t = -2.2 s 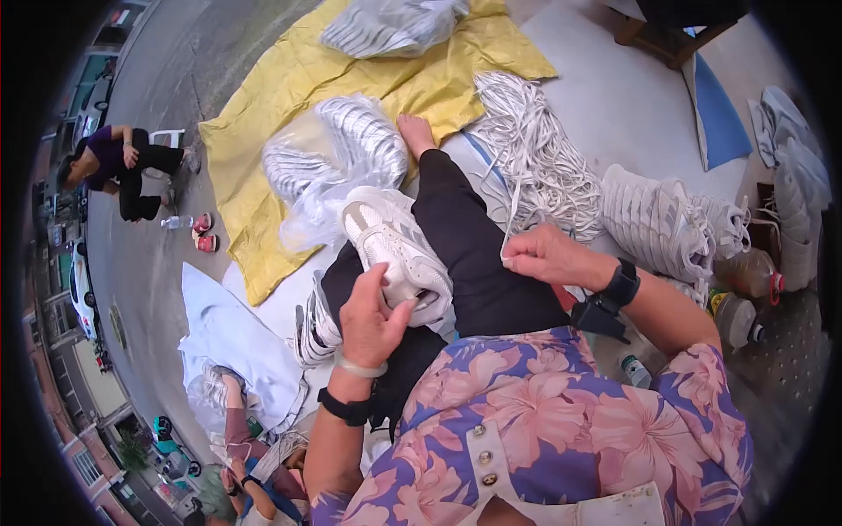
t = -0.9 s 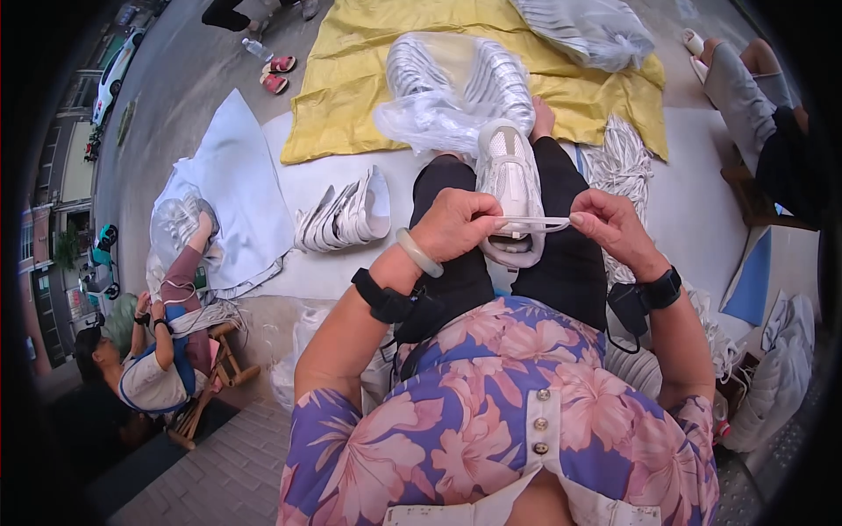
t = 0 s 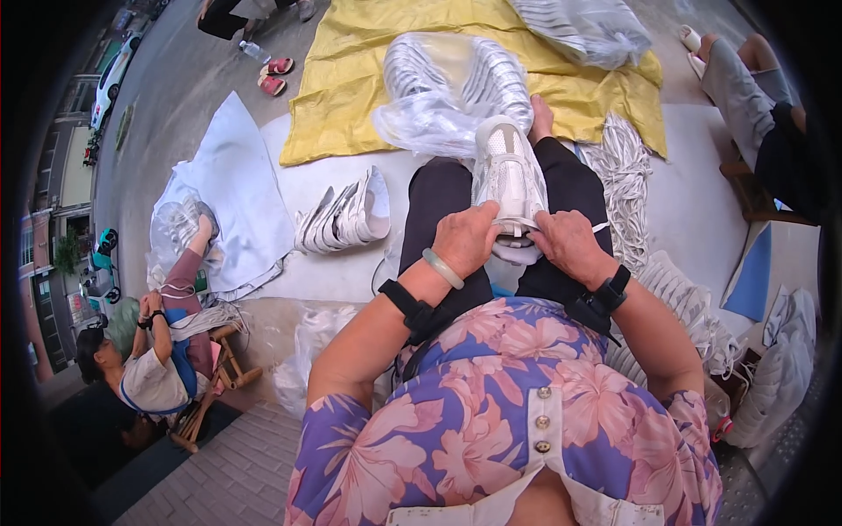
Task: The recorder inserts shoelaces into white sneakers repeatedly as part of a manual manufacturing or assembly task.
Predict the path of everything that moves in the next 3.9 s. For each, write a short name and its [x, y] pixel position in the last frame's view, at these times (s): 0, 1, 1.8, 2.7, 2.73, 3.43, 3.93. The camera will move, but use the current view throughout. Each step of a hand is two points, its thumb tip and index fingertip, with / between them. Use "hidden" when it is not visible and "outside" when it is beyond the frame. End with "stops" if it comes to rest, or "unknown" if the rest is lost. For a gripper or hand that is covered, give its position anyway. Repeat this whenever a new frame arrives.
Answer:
white sneaker upper: [510, 187] [510, 166] [508, 191] [508, 194] stops
white flat shoelace: [514, 224] [521, 188] [504, 162] [503, 166] [503, 166] [503, 170] [509, 168]
left hand: [498, 230]/[490, 218] [526, 203]/[528, 197] [493, 176]/[487, 160] [495, 178]/[485, 170] [495, 178]/[485, 170] [497, 177]/[489, 166] [502, 179]/[504, 170]
right hand: [534, 238]/[544, 230] [526, 186]/[520, 193] [524, 167]/[527, 168] [520, 166]/[526, 170] [521, 166]/[527, 169] [518, 172]/[517, 161] [520, 163]/[517, 161]

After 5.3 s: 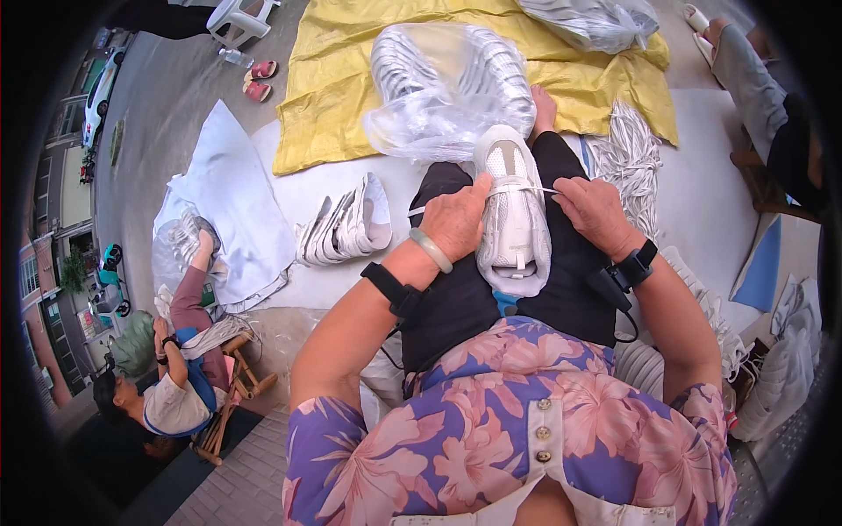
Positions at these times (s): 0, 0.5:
left hand: [473, 214]/[480, 185] [279, 173]/[280, 176]
right hand: [561, 199]/[562, 191] [664, 192]/[665, 191]

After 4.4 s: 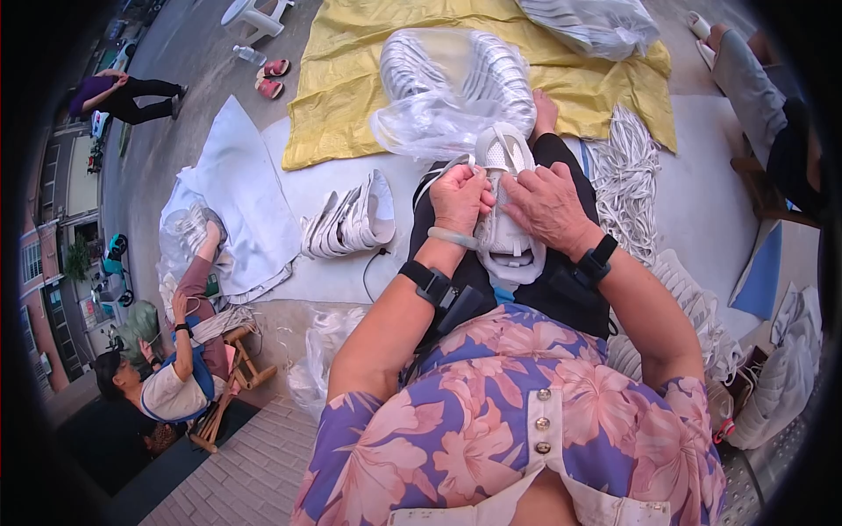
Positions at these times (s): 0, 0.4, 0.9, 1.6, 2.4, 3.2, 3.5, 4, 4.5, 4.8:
white sneaker upper: [504, 208] [506, 205] [510, 205] [515, 204] [512, 207] [516, 214] [517, 217] [523, 217] [518, 215] [519, 210]
white flat shoelace: [493, 170] [500, 164] [503, 161] [552, 174] [558, 144] [485, 177] [484, 183] [485, 187] [488, 180] [516, 159]
left hand: [484, 170]/[486, 178] [484, 170]/[481, 175] [491, 183]/[479, 169] [493, 200]/[483, 181] [494, 193]/[486, 178] [502, 194]/[494, 185] [501, 195]/[497, 198] [504, 202]/[500, 199] [499, 197]/[494, 186] [496, 196]/[493, 177]
right hand: [512, 208]/[508, 184] [513, 208]/[519, 172] [527, 185]/[523, 166] [614, 188]/[621, 190] [484, 162]/[471, 156] [483, 165]/[476, 161] [489, 175]/[482, 170] [499, 178]/[488, 183] [490, 173]/[484, 167] [532, 140]/[531, 138]

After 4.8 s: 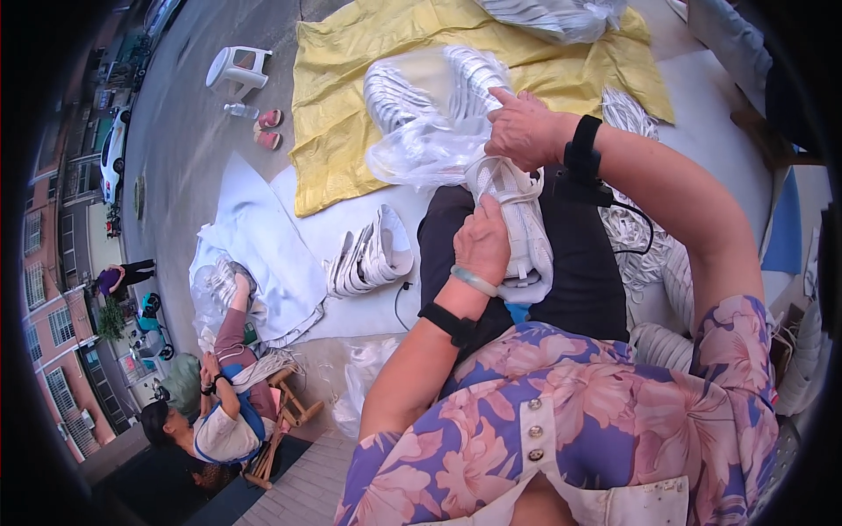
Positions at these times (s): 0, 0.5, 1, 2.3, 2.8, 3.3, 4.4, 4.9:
white sneaker upper: [520, 226] [516, 224] [513, 227] [508, 240] [505, 234] [504, 236] [509, 224] [509, 224]
white flat shoelace: [505, 178] [549, 185] [514, 195] [537, 183] [517, 186] [519, 190] [536, 226] [529, 219]
right hand: [517, 154]/[516, 153] [635, 204]/[644, 201] [530, 224]/[531, 213] [497, 211]/[513, 205] [505, 214]/[510, 208] [505, 213]/[506, 214] [621, 294]/[627, 301] [641, 314]/[652, 305]

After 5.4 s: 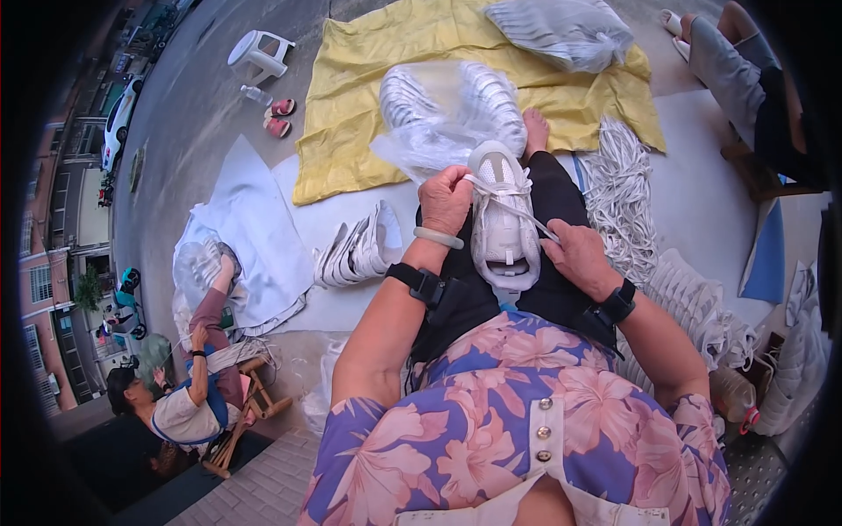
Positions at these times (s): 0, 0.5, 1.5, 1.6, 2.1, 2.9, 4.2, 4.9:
white flat shoelace: [504, 201] [503, 198] [508, 215] [513, 203] [510, 202] [508, 203] [508, 199] [521, 202]
left hand: [466, 177]/[469, 172] [460, 184]/[464, 180] [481, 197]/[473, 181] [493, 191]/[475, 162] [508, 203]/[462, 153] [508, 202]/[467, 152] [497, 203]/[486, 149] [504, 203]/[503, 201]
right hand: [547, 242]/[555, 237] [550, 251]/[564, 254] [572, 214]/[575, 214] [530, 194]/[539, 188] [507, 224]/[527, 198] [506, 225]/[527, 188] [530, 216]/[528, 203] [521, 208]/[509, 203]

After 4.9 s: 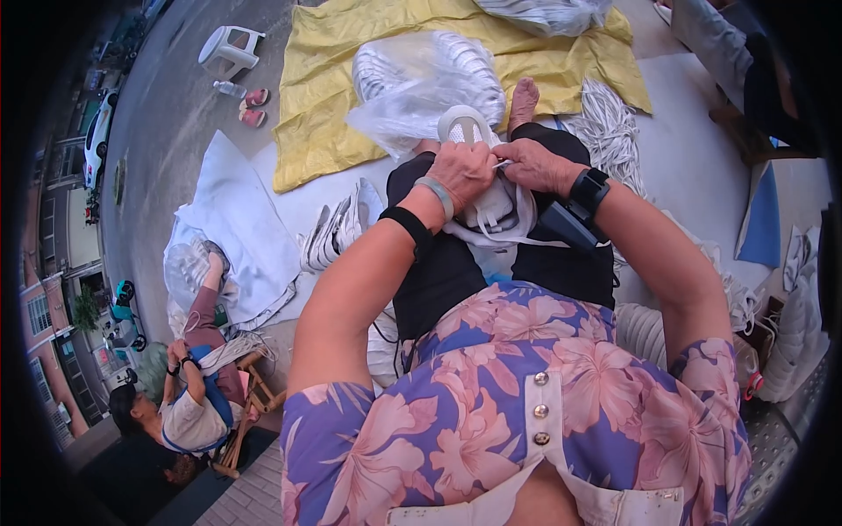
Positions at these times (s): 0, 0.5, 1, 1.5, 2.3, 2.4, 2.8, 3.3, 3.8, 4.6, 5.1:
white sneaker upper: [489, 191] [493, 195] [490, 183] [492, 188] [501, 172] stops
white flat shoelace: [503, 164] [506, 170] [451, 174] [447, 197] [497, 174] [497, 173] [494, 174] [489, 184] [566, 253] [544, 218] [528, 209]
left hand: [485, 167]/[483, 165] [494, 173]/[491, 170] [239, 326]/[246, 332] [170, 264]/[179, 270] [488, 190]/[485, 175] [488, 195]/[485, 178] [486, 199]/[485, 177] [499, 197]/[486, 157] [543, 289]/[549, 281] [551, 271]/[526, 269] [535, 260]/[510, 265]
right hand: [502, 171]/[489, 166] [508, 175]/[498, 164] [513, 194]/[519, 185] [527, 189]/[528, 190] [505, 182]/[501, 182] [503, 184]/[498, 185] [497, 189]/[490, 191] [501, 195]/[500, 191] [714, 70]/[699, 63] [574, 144]/[576, 152] [511, 157]/[500, 149]

